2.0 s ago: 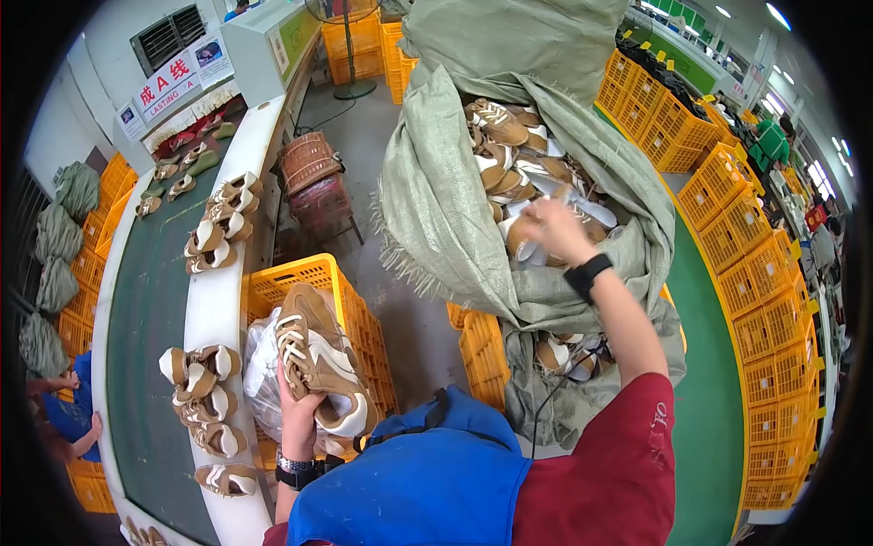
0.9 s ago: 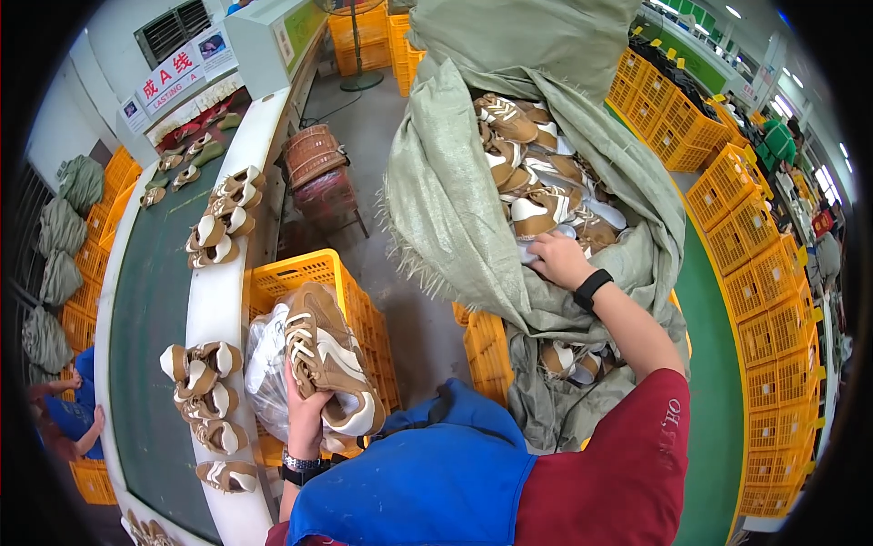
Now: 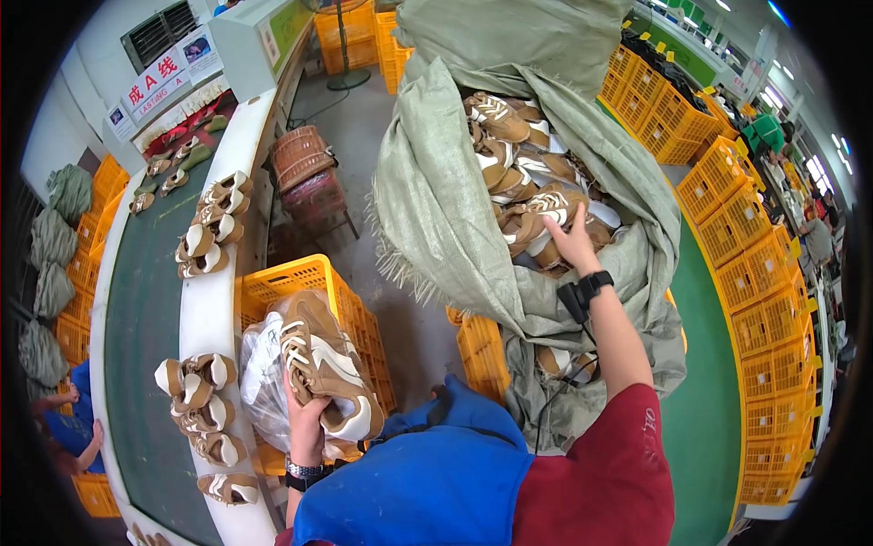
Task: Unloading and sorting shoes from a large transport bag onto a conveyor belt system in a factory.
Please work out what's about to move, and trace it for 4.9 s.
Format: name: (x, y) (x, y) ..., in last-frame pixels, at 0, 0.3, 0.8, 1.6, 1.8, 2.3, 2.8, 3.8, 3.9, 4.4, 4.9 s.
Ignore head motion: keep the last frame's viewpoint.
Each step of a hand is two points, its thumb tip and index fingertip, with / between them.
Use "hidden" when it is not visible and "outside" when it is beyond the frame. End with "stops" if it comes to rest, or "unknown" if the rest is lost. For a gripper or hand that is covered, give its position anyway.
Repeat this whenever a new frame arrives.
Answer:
pair of brown and white sneakers: (327, 363) (334, 363) (230, 491) outside stops
pair of brown and white sneakers: (543, 221) (536, 218) (261, 254) (195, 510) (185, 523) (219, 526) (216, 499) (220, 507) stops
brown and white sneaker: (498, 117) (498, 117) hidden hidden hidden hidden hidden (503, 119) (501, 117) (546, 109) (364, 268)
left hand: (326, 398)/(301, 358) (332, 400)/(303, 355) (252, 510)/(217, 505) outside outside (272, 521)/(239, 519) (245, 505)/(228, 502) (371, 344)/(379, 320) (407, 338)/(420, 315) (389, 273)/(377, 237) (358, 316)/(358, 293)
right hand: (545, 219)/(583, 202) (539, 212)/(569, 193) (336, 216)/(360, 130) (209, 490)/(191, 451) (208, 507)/(180, 468) (242, 514)/(220, 495) (246, 457)/(234, 443) (511, 131)/(516, 143) (508, 127)/(511, 138) (607, 92)/(595, 94) (466, 193)/(467, 169)

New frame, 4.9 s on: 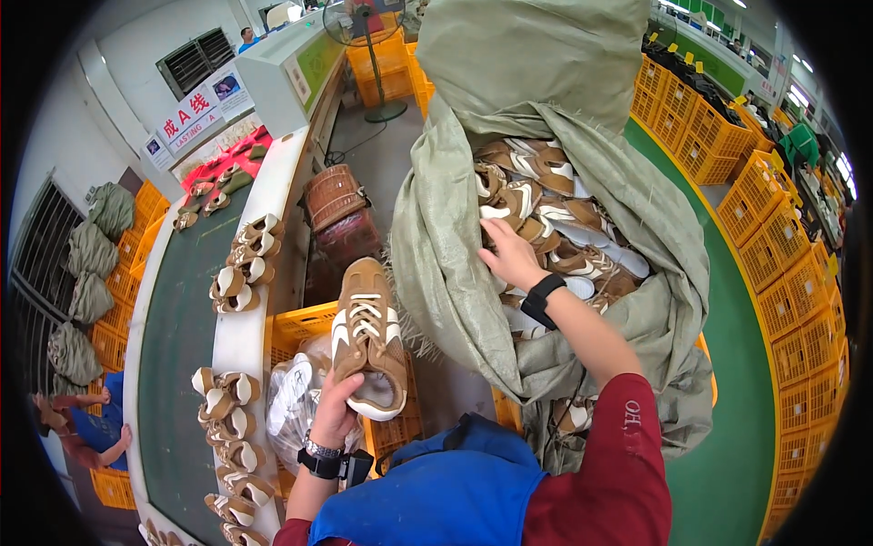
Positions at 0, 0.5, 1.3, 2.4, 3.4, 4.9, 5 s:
brown and white sneaker: (367, 337) (349, 355) (350, 352) (314, 397) outside (290, 365) (288, 365)
brown and white sneaker: (510, 205) (505, 199) (560, 182) (529, 215) (186, 515) hidden hidden
left hand: (363, 379)/(366, 354) (343, 390)/(346, 368) (336, 386)/(339, 362) (307, 425)/(308, 409) outside (279, 404)/(277, 384) (280, 400)/(279, 383)
right hand: (482, 250)/(483, 224) (499, 206)/(500, 195) (639, 218)/(606, 199) (553, 282)/(549, 260) (208, 499)/(205, 505) (545, 183)/(547, 173) (550, 191)/(555, 186)

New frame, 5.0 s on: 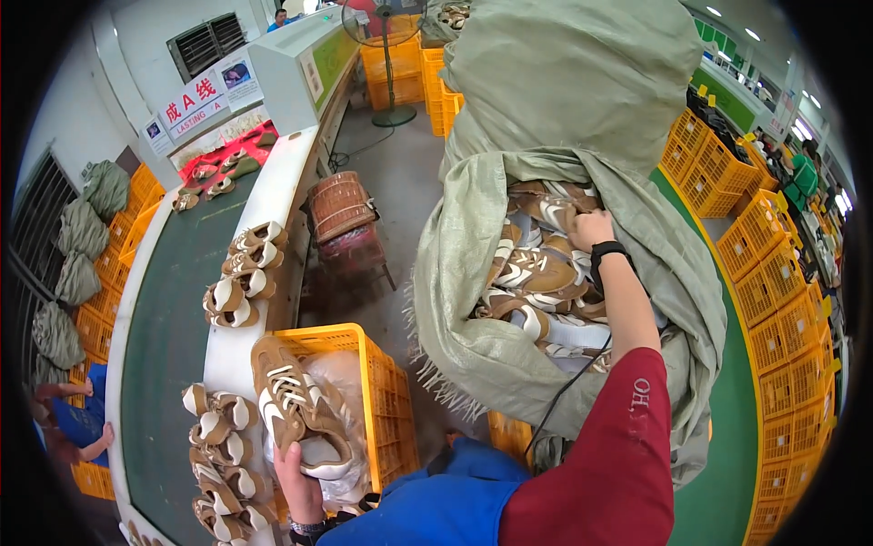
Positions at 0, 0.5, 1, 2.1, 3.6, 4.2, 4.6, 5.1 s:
brown and white sneaker: (300, 405) (313, 400) (308, 409) outside outside outside (231, 521) (279, 421)
brown and white sneaker: (552, 209) (558, 219) (569, 258) (191, 441) (193, 429) (193, 429) hidden hidden
brown and white sneaker: hidden hidden (579, 211) (162, 405) (219, 364) (193, 366) hidden hidden
left hand: (292, 446)/(289, 423) (308, 435)/(301, 416) (302, 442)/(297, 422) outside outside outside outside/(234, 536) (269, 463)/(265, 438)
right hand: (579, 228)/(585, 223) (583, 213)/(578, 201) (596, 254)/(606, 243) (191, 424)/(187, 412) (206, 364)/(204, 361) (221, 372)/(215, 362) (270, 370)/(248, 354) (526, 348)/(522, 324)

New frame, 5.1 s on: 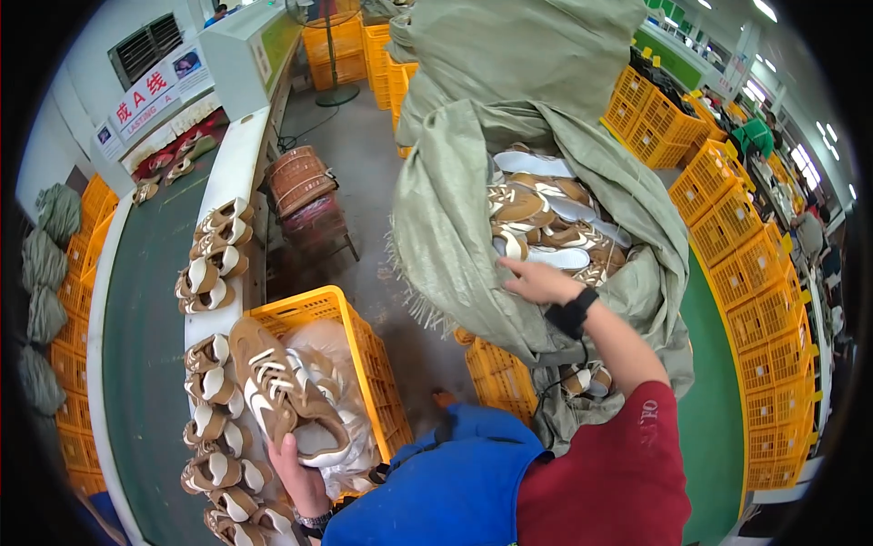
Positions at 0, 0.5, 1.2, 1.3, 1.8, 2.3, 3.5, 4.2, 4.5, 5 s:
brown and white sneaker: (286, 392) (359, 326) (352, 325) (360, 317) (364, 330) (379, 293) (376, 341) (381, 355) (387, 352) (387, 361)
brown and white sneaker: hidden hidden hidden (479, 158) (541, 161) (416, 282) (378, 299) (381, 310) (389, 308) (386, 317)
brown and white sneaker: (518, 206) (518, 206) (518, 206) (518, 206) (518, 206) (518, 206) (518, 206) (518, 206) (553, 202) (535, 177)
left hand: (285, 439)/(274, 416) (323, 397)/(308, 372) (319, 395)/(303, 372) (323, 391)/(307, 367) (330, 382)/(318, 358) (374, 344)/(349, 312) (351, 390)/(336, 358) (355, 397)/(340, 361) (356, 394)/(339, 353) (353, 402)/(339, 367)
right hand: (510, 281)/(502, 261) (487, 222)/(481, 199) (456, 157)/(450, 139) (468, 183)/(457, 169) (559, 172)/(553, 182) (413, 356)/(415, 325) (451, 256)/(455, 265) (531, 283)/(520, 264) (585, 213)/(573, 204) (520, 192)/(529, 178)

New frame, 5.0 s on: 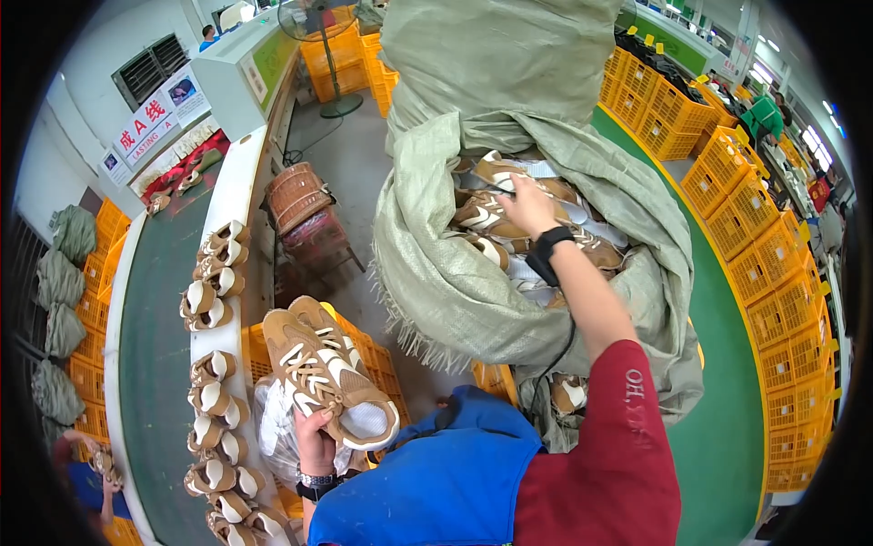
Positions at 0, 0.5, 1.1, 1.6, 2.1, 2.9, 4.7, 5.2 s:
brown and white sneaker: (325, 382) (289, 417) outside hidden outside hidden hidden hidden
brown and white sneaker: (327, 339) (262, 526) outside hidden hidden hidden hidden hidden
brown and white sneaker: (521, 177) hidden hidden (221, 417) outside outside stops
large green woven sack of shoes: (532, 242) (532, 242) (532, 242) (532, 242) (532, 242) (532, 242) (522, 280) (465, 305)
left hand: (324, 415)/(315, 380) (337, 421)/(308, 398) outside outside outside (287, 451)/(264, 428) (458, 327)/(466, 322) outside/(375, 525)
right hand: (503, 194)/(513, 179) (486, 164)/(496, 169) (364, 176)/(376, 156) (245, 415)/(227, 402) outside (418, 309)/(412, 276) (680, 244)/(681, 232) (694, 188)/(673, 177)

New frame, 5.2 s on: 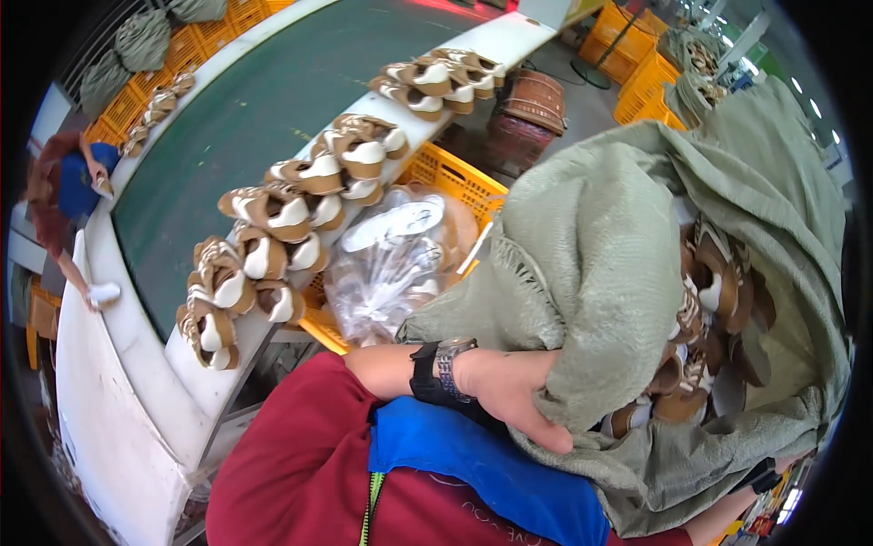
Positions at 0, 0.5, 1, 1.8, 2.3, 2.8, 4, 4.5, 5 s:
large green woven sack of shoes: (655, 321) (532, 356) (555, 307) (466, 248) (477, 259) (399, 219) (389, 264) (378, 289) (388, 288)
left hand: (552, 460)/(591, 427) (362, 446)/(404, 392) (330, 392)/(341, 318) (394, 297)/(357, 253) (361, 243)/(379, 232) (284, 316)/(304, 269) (280, 327)/(292, 311) (296, 315)/(279, 267) (275, 332)/(267, 298)
right hand: (767, 402)/(765, 385) (737, 395)/(734, 368) (666, 219)/(648, 199) (590, 229)/(577, 220) (664, 230)/(645, 208) (602, 225)/(588, 199) (366, 414)/(365, 385) (348, 430)/(345, 406) (389, 408)/(411, 380)

